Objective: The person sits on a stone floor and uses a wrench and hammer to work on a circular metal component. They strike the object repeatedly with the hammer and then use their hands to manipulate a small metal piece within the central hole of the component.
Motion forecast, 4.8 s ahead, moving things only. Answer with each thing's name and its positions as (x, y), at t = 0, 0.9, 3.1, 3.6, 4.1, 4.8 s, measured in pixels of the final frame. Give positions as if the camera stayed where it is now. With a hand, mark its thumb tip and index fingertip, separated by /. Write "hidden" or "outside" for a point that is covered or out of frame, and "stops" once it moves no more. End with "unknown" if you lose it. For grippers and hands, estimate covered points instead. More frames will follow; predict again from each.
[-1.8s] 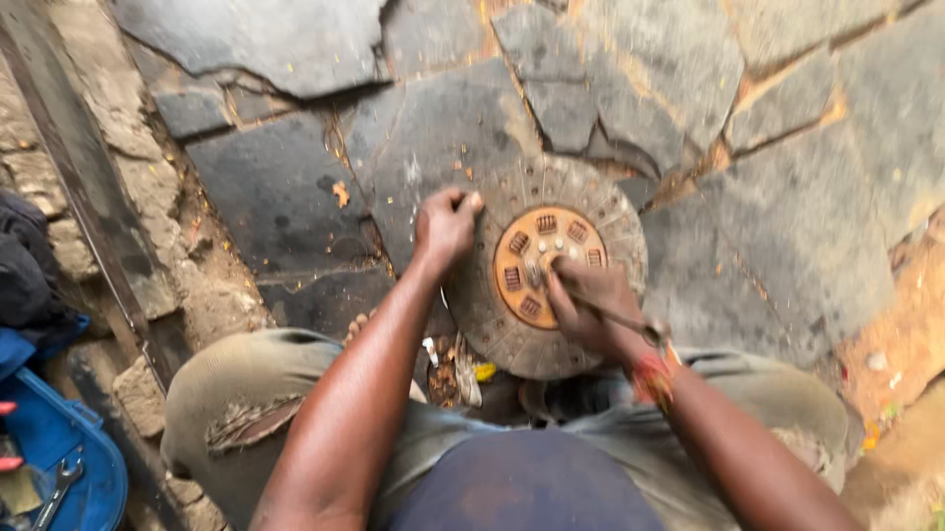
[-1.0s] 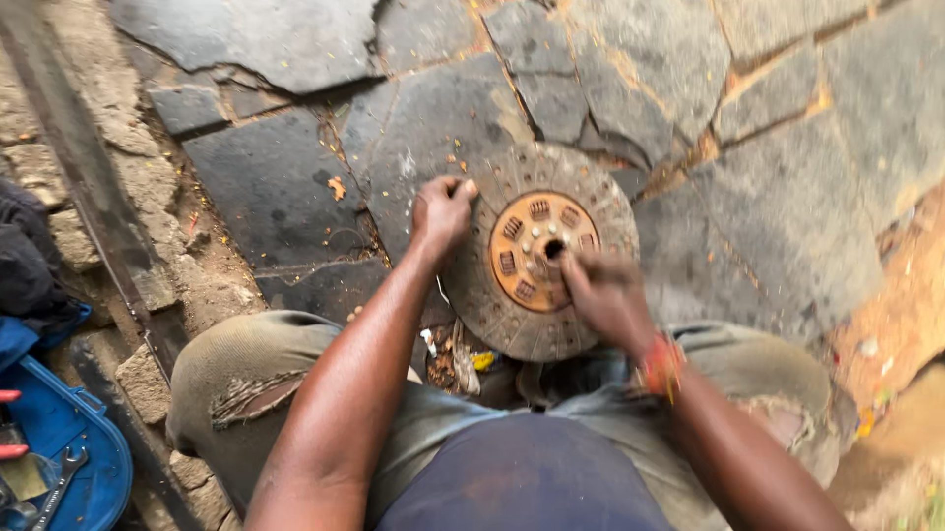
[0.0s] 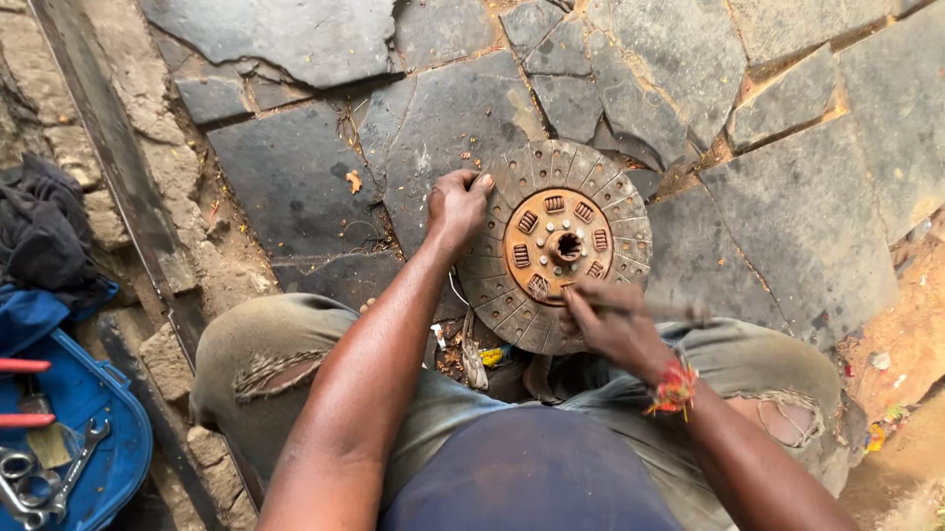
round clutch disc with rusty hub: (555, 246) (558, 243) hidden (531, 257) (581, 264) (539, 246)
thin dark ring wrench: (632, 305) (610, 317) outside hidden hidden (444, 168)
left hand: (488, 178)/(484, 180) (487, 172)/(484, 173) outside outside (61, 479)/(11, 456) (475, 184)/(444, 190)
right hand: (562, 281)/(560, 290) (562, 301)/(561, 304) unknown

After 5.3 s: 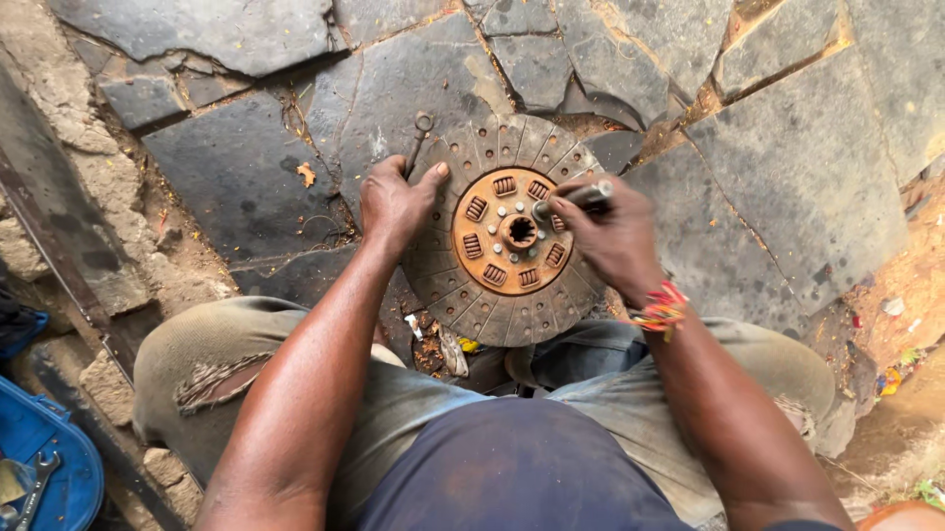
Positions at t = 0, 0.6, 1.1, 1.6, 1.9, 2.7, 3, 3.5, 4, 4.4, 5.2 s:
round clutch disc with rusty hub: (511, 232) (509, 222) (510, 236) (512, 243) (516, 247) (519, 221) (521, 245) (529, 247) (524, 224) (523, 232) (509, 212)
thin dark ring wrench: (412, 155) (406, 144) (408, 155) (413, 165) (417, 170) (413, 140) (416, 163) (421, 165) (417, 144) (415, 154) (397, 121)
large steel bolt: (573, 199) (683, 154) (616, 156) (605, 137) (552, 179) (591, 145) (573, 173) (554, 244) (637, 271) (684, 317) (716, 259)
left hand: (444, 169)/(418, 175) (440, 173)/(412, 169) (440, 164)/(416, 165) (438, 166)/(419, 168) (444, 174)/(423, 176) (442, 171)/(420, 177) (442, 175)/(426, 188) (442, 160)/(422, 170) (438, 147)/(428, 164) (433, 154)/(421, 173) (424, 142)/(405, 152)
right hand: (558, 200)/(564, 195) (615, 172)/(617, 169) (583, 164)/(581, 163) (589, 125)/(580, 130) (543, 164)/(541, 159) (549, 186)/(547, 186) (529, 171)/(532, 169) (525, 233)/(525, 230) (601, 256)/(598, 244) (581, 273)/(577, 265) (593, 285)/(593, 277)

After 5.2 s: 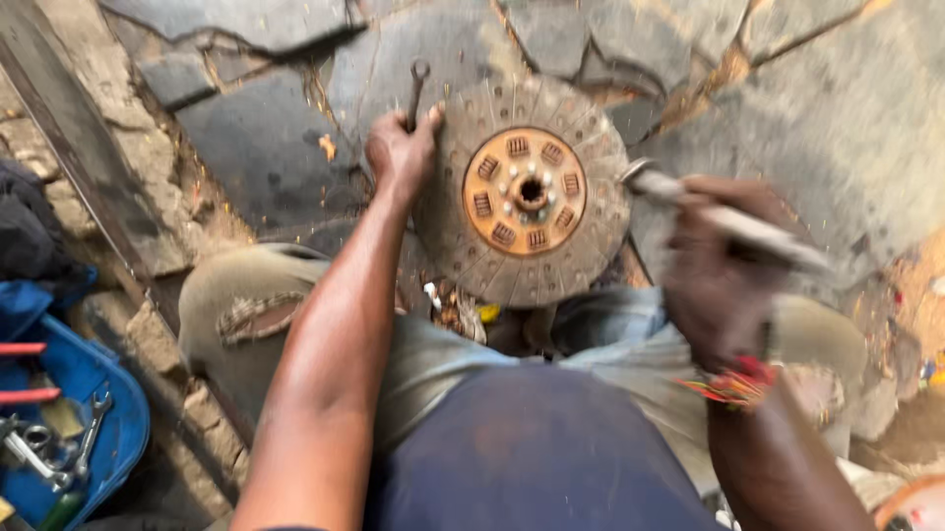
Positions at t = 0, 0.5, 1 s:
large steel bolt: (723, 218) (738, 226) (620, 169)
right hand: (605, 250)/(604, 244) (643, 202)/(654, 182) (599, 179)/(596, 180)

